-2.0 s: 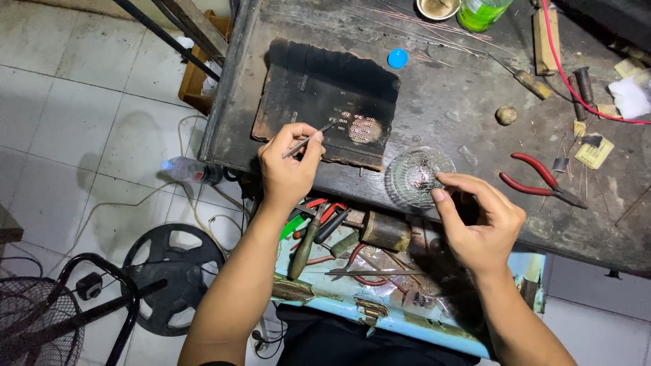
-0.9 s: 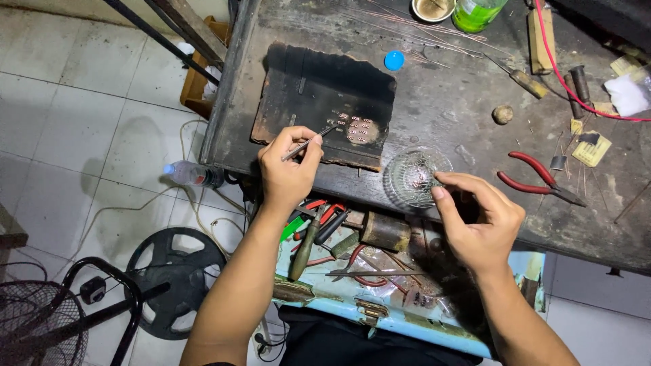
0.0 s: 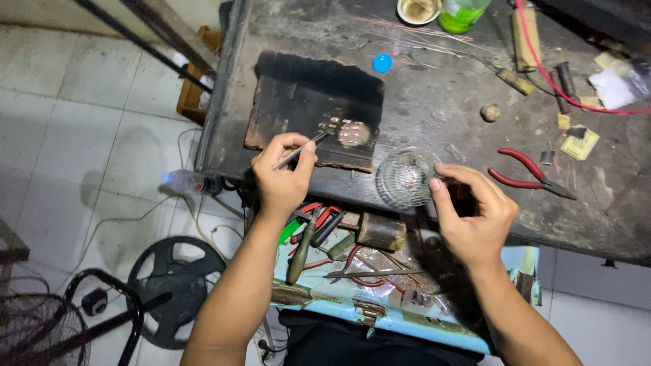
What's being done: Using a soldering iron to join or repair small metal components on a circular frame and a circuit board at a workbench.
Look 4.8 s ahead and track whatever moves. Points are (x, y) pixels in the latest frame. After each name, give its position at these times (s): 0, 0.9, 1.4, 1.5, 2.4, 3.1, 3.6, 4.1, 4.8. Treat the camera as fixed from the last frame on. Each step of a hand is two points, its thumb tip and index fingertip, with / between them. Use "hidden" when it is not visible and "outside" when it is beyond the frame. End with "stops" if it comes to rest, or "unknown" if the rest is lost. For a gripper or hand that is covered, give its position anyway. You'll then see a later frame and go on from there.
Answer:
metal tweezers: (299, 151) (368, 198) (371, 210) (370, 215) (374, 230) (347, 219) (309, 156) (308, 157) (367, 200)
left hand: (312, 144)/(313, 147) (386, 190)/(385, 192) (386, 206)/(381, 207) (386, 211)/(381, 212) (386, 229)/(384, 230) (370, 204)/(368, 205) (310, 149)/(311, 154) (309, 149)/(309, 153) (383, 192)/(381, 193)
right hand: (435, 176)/(438, 174) (442, 175)/(443, 166) (425, 187)/(418, 182) (421, 190)/(416, 182) (418, 201)/(423, 188) (416, 195)/(422, 175) (439, 173)/(445, 163) stops

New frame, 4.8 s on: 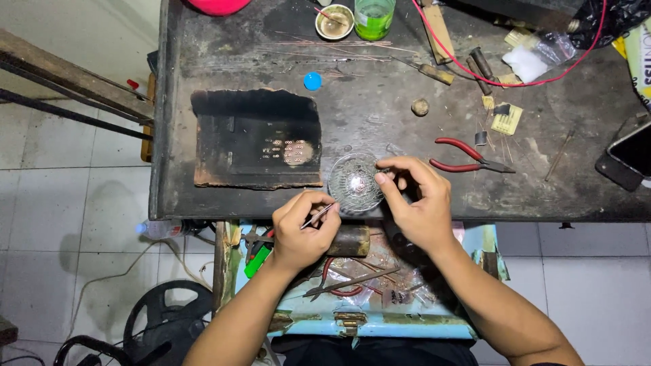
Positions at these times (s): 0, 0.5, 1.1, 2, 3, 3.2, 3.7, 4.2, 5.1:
metal tweezers: (320, 213) (323, 212) (320, 207) (316, 205) (315, 202) (320, 202) (293, 204) (247, 180) (245, 179)
left hand: (334, 203)/(332, 204) (337, 200)/(336, 203) (332, 196)/(330, 199) (331, 192)/(330, 194) (318, 200)/(321, 200) (321, 201)/(325, 200) (307, 196)/(308, 196) (252, 173)/(250, 176) (250, 174)/(248, 176)
right hand: (381, 171)/(380, 163) (375, 179)/(373, 174) (374, 183)/(372, 179) (372, 185)/(370, 180) (360, 196)/(358, 196) (360, 196)/(359, 197) (358, 199)/(359, 193) (368, 185)/(369, 182) (368, 184)/(370, 181)

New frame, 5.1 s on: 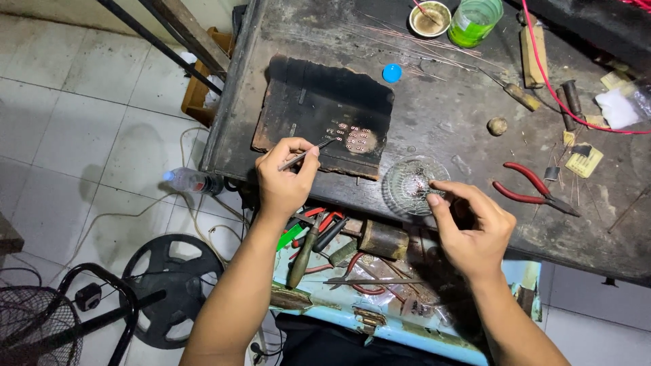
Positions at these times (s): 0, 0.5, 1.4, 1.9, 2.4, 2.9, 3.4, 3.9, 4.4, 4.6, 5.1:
metal tweezers: (306, 155) (306, 154) (331, 163) (328, 159) (321, 165) (320, 162) (314, 159) (358, 194) (355, 193) stops
left hand: (311, 150)/(310, 152) (311, 150)/(312, 152) (342, 156)/(340, 155) (334, 151)/(331, 153) (328, 157)/(327, 161) (325, 154)/(325, 157) (319, 149)/(319, 151) (369, 187)/(367, 189) stops
right hand: (433, 190)/(436, 188) (432, 191)/(434, 188) (434, 190)/(435, 187) (435, 191)/(436, 187) (436, 190)/(437, 186) (435, 189)/(436, 185) (436, 189)/(437, 185) (442, 187)/(446, 180) (595, 173)/outside outside outside

